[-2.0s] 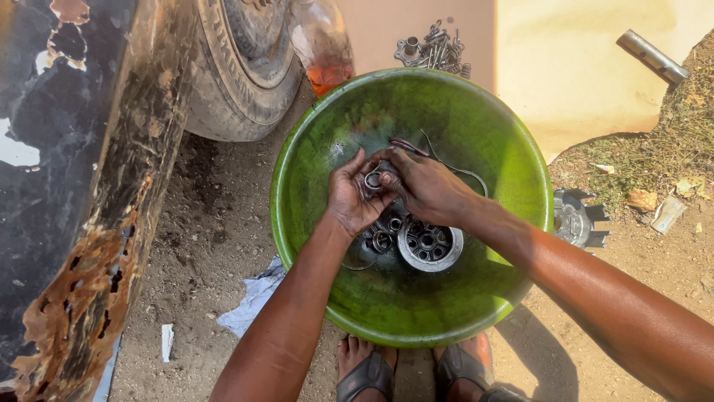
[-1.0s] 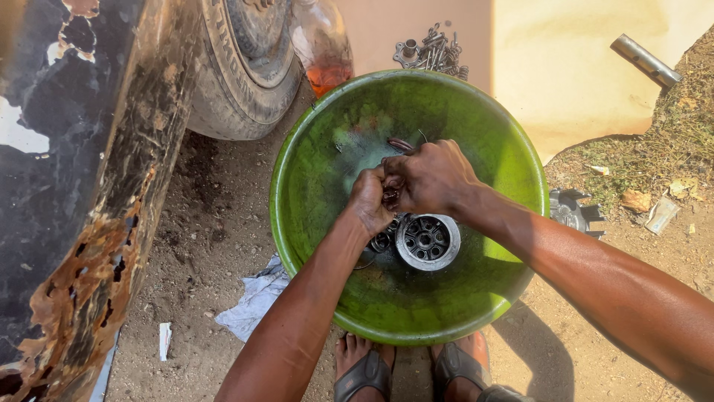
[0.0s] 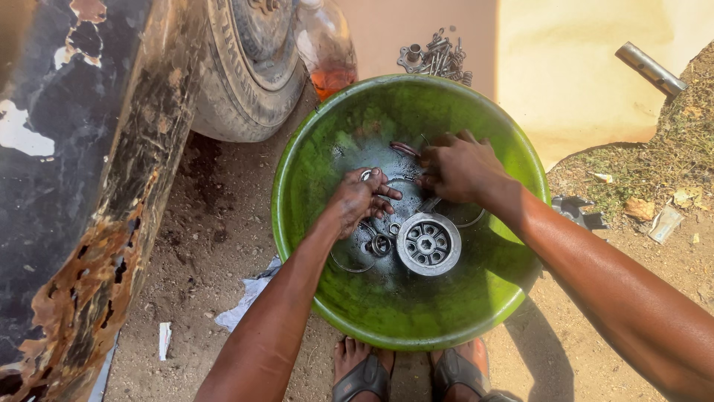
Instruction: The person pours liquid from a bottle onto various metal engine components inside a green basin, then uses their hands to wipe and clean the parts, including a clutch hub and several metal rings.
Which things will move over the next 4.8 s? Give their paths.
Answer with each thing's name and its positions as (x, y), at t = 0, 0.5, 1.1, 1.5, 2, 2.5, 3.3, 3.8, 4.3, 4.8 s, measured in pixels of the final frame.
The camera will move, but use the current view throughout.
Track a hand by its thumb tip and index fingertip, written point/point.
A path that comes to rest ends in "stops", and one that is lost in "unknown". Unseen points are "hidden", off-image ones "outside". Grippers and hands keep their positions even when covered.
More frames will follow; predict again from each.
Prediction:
plastic bottle of orange liquid: (326, 49) (326, 49) (323, 62) (439, 43) (505, 81) (495, 84) (476, 85) stops
dark cleaning rag: (431, 179) (444, 186) stops
small metal bearing: (368, 176) (343, 164) (349, 188) (371, 183) (388, 189) (387, 190) (385, 189) (387, 189) (384, 190) (387, 194)
left hand: (377, 172)/(386, 183) (345, 148)/(354, 162) (353, 189)/(365, 180) (373, 180)/(386, 171) (383, 194)/(387, 177) (385, 189)/(376, 184) (388, 186)/(373, 192) (388, 189)/(382, 169) (386, 189)/(383, 171) (388, 197)/(381, 194)
right hand: (420, 182)/(416, 155) (385, 44)/(368, 66) (337, 22)/(328, 60) (441, 104)/(433, 59) (469, 131)/(467, 103) (467, 143)/(460, 107) (458, 149)/(447, 101) (458, 146)/(451, 95) (458, 148)/(447, 102) (457, 151)/(448, 106)

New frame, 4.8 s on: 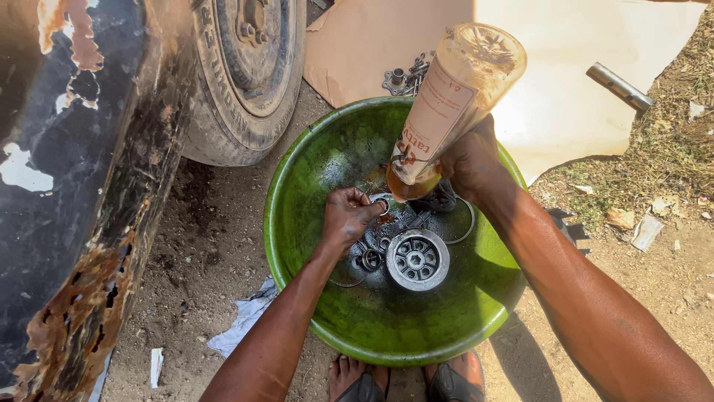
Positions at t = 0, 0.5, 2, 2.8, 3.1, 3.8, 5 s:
plastic bottle of orange liquid: (452, 111) (445, 117) (441, 112) (466, 116) (461, 125) (452, 132) (454, 103)
short metal sleeve bushing: (371, 260) (371, 260) (371, 260) (371, 260) (362, 261) hidden (366, 210)
left hand: (380, 209)/(373, 206) (384, 213)/(384, 196) (364, 192)/(380, 183) (377, 246)/(363, 230) (361, 253)/(360, 236) (343, 247)/(348, 230) (365, 190)/(374, 197)
right hand: (442, 165)/(431, 123) (437, 171)/(423, 144) (430, 168)/(419, 147) (482, 132)/(459, 108) (477, 137)/(452, 114) (465, 147)/(450, 129) (443, 156)/(433, 116)

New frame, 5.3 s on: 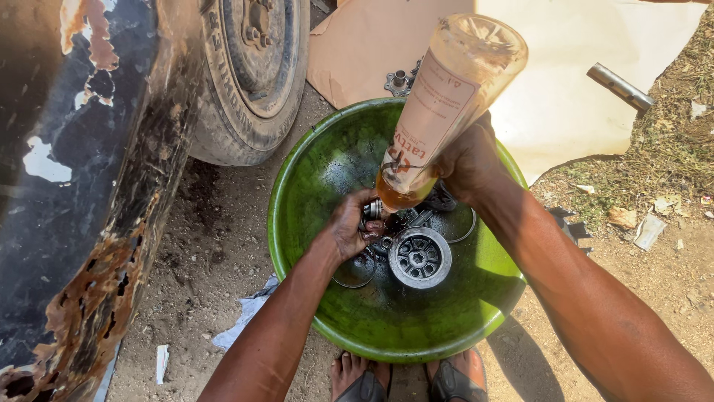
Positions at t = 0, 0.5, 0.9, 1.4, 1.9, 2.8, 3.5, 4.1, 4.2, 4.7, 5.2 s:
plastic bottle of orange liquid: (448, 111) (450, 109) (451, 108) (458, 106) (472, 125) (466, 97) (458, 99) (453, 126) (454, 126) (466, 92) (452, 70)
short metal sleeve bushing: (374, 209) (372, 206) (369, 205) hidden hidden (357, 213) (357, 212) hidden hidden hidden hidden
small metal nut: (387, 242) (387, 242) (387, 242) (387, 242) (385, 239) (375, 197) (375, 196) hidden hidden hidden hidden
left hand: (378, 192)/(381, 198) (363, 187)/(384, 200) (361, 189)/(380, 192) (386, 206)/(388, 201) (371, 249)/(378, 235) (366, 189)/(379, 187) (365, 190)/(376, 185) (352, 247)/(357, 237) (352, 251)/(355, 238) (382, 191)/(387, 194) (386, 181)/(395, 183)
right hand: (447, 161)/(435, 125) (449, 161)/(431, 116) (451, 161)/(439, 125) (463, 141)/(458, 127) (487, 142)/(460, 119) (459, 138)/(465, 129) (452, 137)/(466, 135) (462, 150)/(459, 139) (462, 152)/(462, 143) (457, 138)/(450, 130) (454, 109)/(452, 116)

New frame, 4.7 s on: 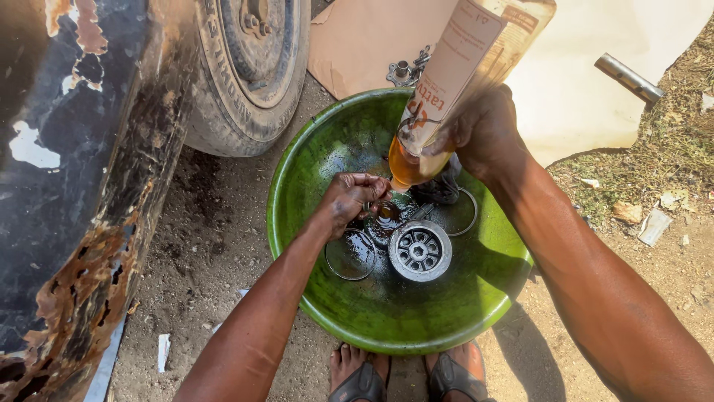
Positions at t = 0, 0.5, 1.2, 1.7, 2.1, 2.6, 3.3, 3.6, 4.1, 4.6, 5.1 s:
plastic bottle of orange liquid: (467, 83) (453, 59) (481, 55) (520, 59) (523, 73) (522, 71) (517, 37) (501, 39) (494, 60) (476, 50) (362, 79)
left hand: (383, 185)/(388, 188) (387, 175)/(396, 177) (390, 163)/(391, 158) (386, 135)/(392, 134) (379, 158)/(377, 156) (375, 158)/(375, 150) (424, 70)/(417, 73) (422, 86)/(434, 77) (432, 72)/(425, 33) (367, 66)/(360, 65) (396, 174)/(388, 171)
right hand: (458, 130)/(451, 122) (455, 101)/(453, 108) (476, 97)/(464, 68) (555, 59)/(519, 61) (556, 65)/(516, 71) (552, 68)/(520, 85) (544, 28)/(519, 49) (525, 25)/(503, 38) (517, 48)/(496, 63) (499, 32)/(471, 44) (381, 53)/(364, 75)

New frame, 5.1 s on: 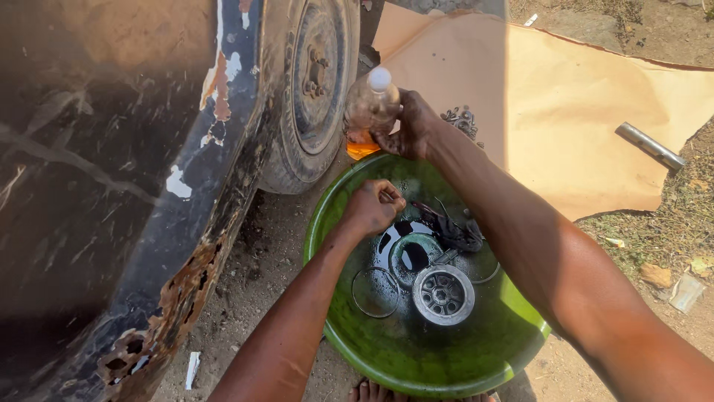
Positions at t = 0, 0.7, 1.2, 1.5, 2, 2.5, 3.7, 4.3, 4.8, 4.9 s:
plastic bottle of orange liquid: (369, 114) (316, 107) stops
dark cleaning rag: (457, 233) (457, 233) (457, 233) (457, 233) (457, 233) (447, 225) (403, 241) (426, 211) (440, 192) (433, 192)
round metal clutch hub: (443, 295) (443, 295) (434, 238) (408, 215) (374, 229) (363, 217) (372, 283) stops
large thin metal ring: (376, 293) (376, 293) (374, 308) (433, 306) (433, 306) (433, 306) (433, 306) (433, 299) (421, 244) (412, 230)
left hand: (402, 203)/(394, 200) (355, 286)/(353, 258) (363, 271)/(364, 263) (391, 275)/(392, 270) (361, 207)/(367, 209) (345, 196)/(362, 199) (361, 280)/(360, 258) (409, 278)/(415, 271) (401, 231)/(401, 222) (388, 213)/(389, 211)
right hand: (387, 89)/(371, 108) (410, 259)/(395, 235) (442, 217)/(429, 205) (423, 194)/(418, 195) (386, 208)/(392, 216) (444, 212)/(439, 193) (416, 243)/(406, 237) (433, 215)/(420, 206) (449, 192)/(425, 174) (437, 193)/(416, 177)

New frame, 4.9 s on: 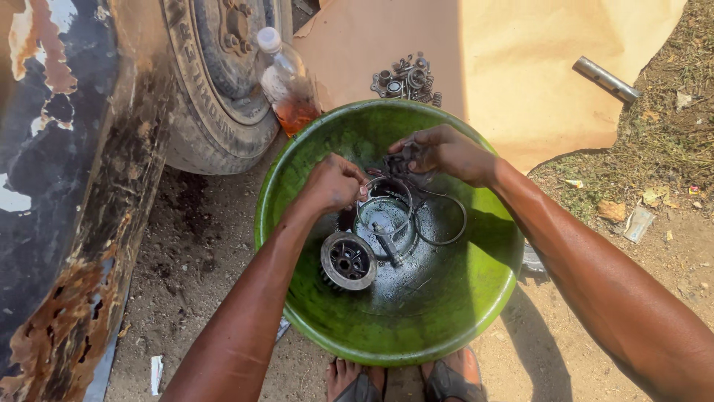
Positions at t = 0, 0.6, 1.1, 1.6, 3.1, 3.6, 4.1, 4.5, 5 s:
dark cleaning rag: (406, 164) (362, 162) (377, 172) (366, 142) (417, 190) (409, 181) (366, 178) (367, 181) (360, 161)
large thin metal ring: (385, 205) (364, 196) (353, 183) (357, 173) (327, 191) (334, 234) (287, 210) (275, 214) (322, 207)
large thin metal ring: (441, 219) (441, 219) (441, 219) (441, 219) (437, 217) (415, 210) (344, 177) (328, 186) (367, 192)
left hand: (366, 192)/(367, 190) (347, 163)/(351, 163) (330, 182)/(335, 178) (337, 135)/(349, 156) (319, 155)/(306, 178) (357, 197)/(366, 181) (331, 172)/(326, 185) (318, 182)/(313, 191) (354, 175)/(350, 187)
right hand: (415, 167)/(392, 152) (365, 166)/(364, 147) (372, 166)/(384, 167) (362, 147)/(378, 140) (429, 204)/(436, 197) (423, 190)/(419, 187) (372, 194)/(373, 175) (377, 183)/(363, 164) (364, 170)/(368, 160)

